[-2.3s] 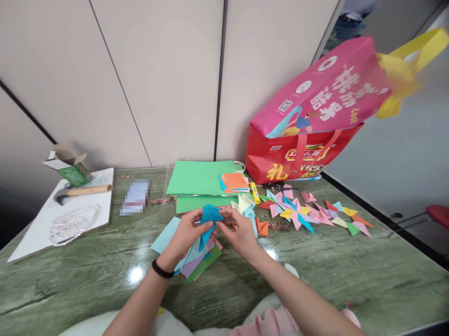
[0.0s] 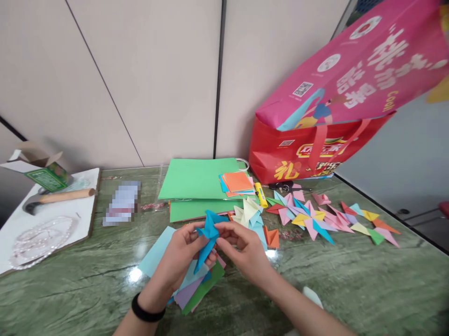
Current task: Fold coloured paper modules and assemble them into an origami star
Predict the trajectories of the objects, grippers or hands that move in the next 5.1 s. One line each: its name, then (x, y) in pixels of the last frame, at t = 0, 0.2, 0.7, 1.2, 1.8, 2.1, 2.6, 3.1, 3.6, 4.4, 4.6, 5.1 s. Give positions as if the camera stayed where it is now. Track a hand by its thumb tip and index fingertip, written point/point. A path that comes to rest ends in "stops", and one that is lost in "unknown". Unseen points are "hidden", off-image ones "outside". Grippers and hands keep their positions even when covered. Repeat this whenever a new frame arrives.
blue folded paper module: (209, 235) (210, 237) (212, 234) (216, 233) (218, 238) (214, 236) (213, 239) (215, 234) stops
left hand: (217, 235)/(216, 229) (218, 235)/(218, 233) (213, 237)/(207, 234) (220, 239)/(214, 244) (216, 242)/(218, 241) (209, 242)/(216, 235) (211, 235)/(213, 230) (215, 239)/(210, 235) (212, 233)/(206, 220) (216, 242)/(218, 244) stops
right hand: (219, 241)/(214, 229) (220, 238)/(216, 222) (221, 238)/(216, 233) (223, 237)/(217, 231) (223, 234)/(222, 238) (226, 225)/(221, 233) (219, 235)/(221, 238) (223, 232)/(223, 229) (223, 231)/(219, 229) (218, 235)/(220, 232) stops

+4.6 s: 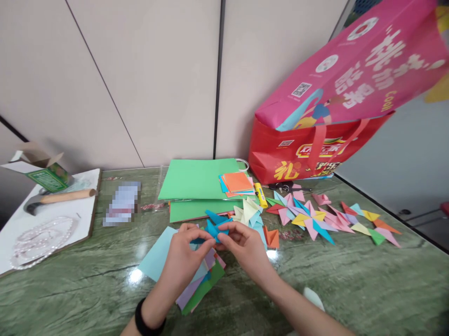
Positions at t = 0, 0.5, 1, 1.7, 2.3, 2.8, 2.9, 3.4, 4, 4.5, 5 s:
blue folded paper module: (213, 231) (214, 231) (213, 231) (215, 230) (211, 231) (211, 228) (211, 228) (211, 230) (212, 236) (218, 238) (220, 238)
left hand: (213, 240)/(216, 245) (213, 239)/(215, 244) (215, 239)/(215, 246) (213, 237)/(211, 237) (211, 235)/(209, 226) (214, 234)/(209, 220) (214, 233)/(209, 220) (209, 230)/(205, 221) (208, 238)/(210, 236) (208, 238)/(215, 231) (207, 237)/(216, 234)
right hand: (217, 234)/(219, 231) (217, 235)/(220, 231) (218, 237)/(219, 232) (219, 234)/(222, 228) (219, 235)/(222, 231) (222, 234)/(223, 228) (222, 233)/(224, 229) (219, 235)/(223, 233) (220, 242)/(223, 223) (218, 243)/(219, 239) (221, 244)/(221, 240)

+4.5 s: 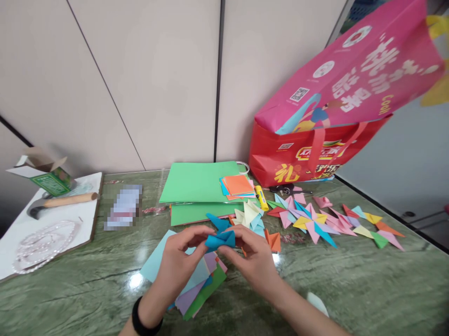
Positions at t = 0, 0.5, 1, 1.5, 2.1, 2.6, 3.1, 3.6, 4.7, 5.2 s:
blue folded paper module: (220, 241) (221, 241) (221, 240) (214, 246) (212, 246) (212, 248) (215, 241) (217, 240) (219, 238) (216, 241)
left hand: (209, 242)/(216, 235) (208, 240)/(217, 238) (217, 246)/(217, 242) (214, 238)/(210, 242) (213, 236)/(209, 239) (216, 239)/(210, 241) (220, 249)/(212, 243) (219, 247)/(214, 242) (218, 244)/(212, 234) (228, 257)/(210, 251)
right hand: (220, 247)/(220, 242) (222, 247)/(222, 243) (220, 249)/(225, 252) (219, 245)/(220, 232) (217, 247)/(216, 237) (217, 248)/(217, 249) (220, 241)/(220, 241) (219, 243)/(218, 244) (219, 245)/(220, 245) (215, 252)/(223, 249)

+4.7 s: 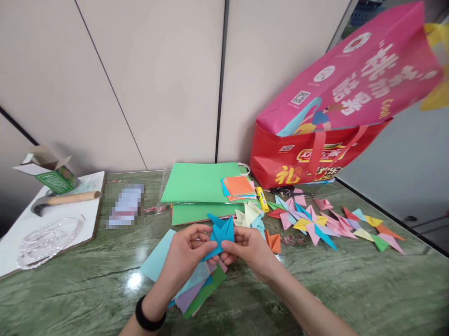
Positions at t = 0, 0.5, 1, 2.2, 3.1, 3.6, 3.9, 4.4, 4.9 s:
blue folded paper module: (220, 237) (217, 240) (214, 241) (221, 247) (214, 243) (217, 242) (215, 251) (214, 251) (218, 237)
left hand: (219, 243)/(213, 233) (229, 256)/(211, 250) (226, 253)/(219, 253) (232, 257)/(226, 263) (229, 252)/(221, 255) (224, 246)/(221, 244) (222, 241)/(215, 251) (218, 236)/(209, 255) (228, 258)/(214, 257)
right hand: (220, 244)/(221, 245) (216, 251)/(224, 248) (220, 240)/(222, 244) (226, 231)/(227, 236) (222, 244)/(219, 238) (225, 244)/(223, 245) (222, 248)/(224, 244) (218, 252)/(216, 245) (222, 242)/(223, 237)

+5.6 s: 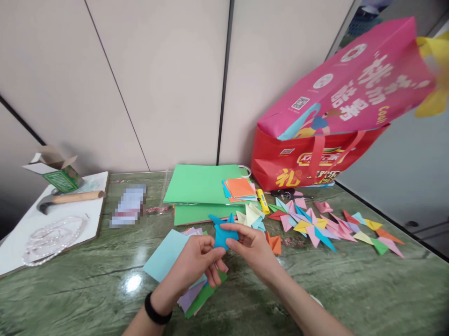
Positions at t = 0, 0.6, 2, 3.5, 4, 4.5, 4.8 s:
blue folded paper module: (224, 234) (224, 236) (214, 233) (263, 267) stops
left hand: (233, 248)/(224, 257) (225, 240)/(222, 260) (213, 227)/(216, 237) (196, 249)/(204, 219) (173, 274)/(188, 230) (173, 267)/(185, 232) (188, 250)/(191, 231)
right hand: (224, 241)/(221, 228) (227, 239)/(234, 205) (224, 239)/(224, 232) unknown

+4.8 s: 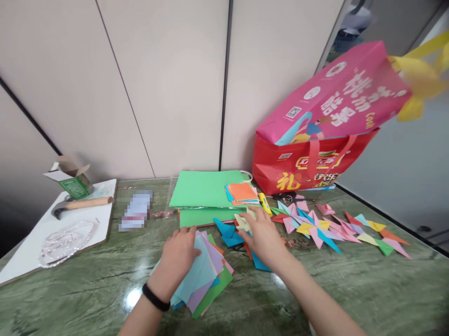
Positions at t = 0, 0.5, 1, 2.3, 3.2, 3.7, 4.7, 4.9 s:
blue folded paper module: (260, 261) (260, 261) (262, 258) (250, 213) (241, 221) (252, 214) (246, 217) (246, 219)
cream folded paper module: (243, 221) (247, 221) (244, 222) (242, 228) (225, 232) (217, 225) (214, 225) (216, 228)
left hand: (194, 251)/(196, 233) (205, 240)/(209, 233) (210, 240)/(214, 238) (225, 234)/(223, 232) (231, 240)/(231, 230) (226, 232)/(225, 231) (211, 215)/(224, 223) (214, 217)/(226, 228)
right hand: (245, 229)/(240, 216) (258, 216)/(253, 209) (260, 253)/(259, 244) (243, 222)/(245, 229) (237, 224)/(237, 233) (243, 218)/(245, 203) (235, 228)/(239, 208) (235, 230)/(239, 209)

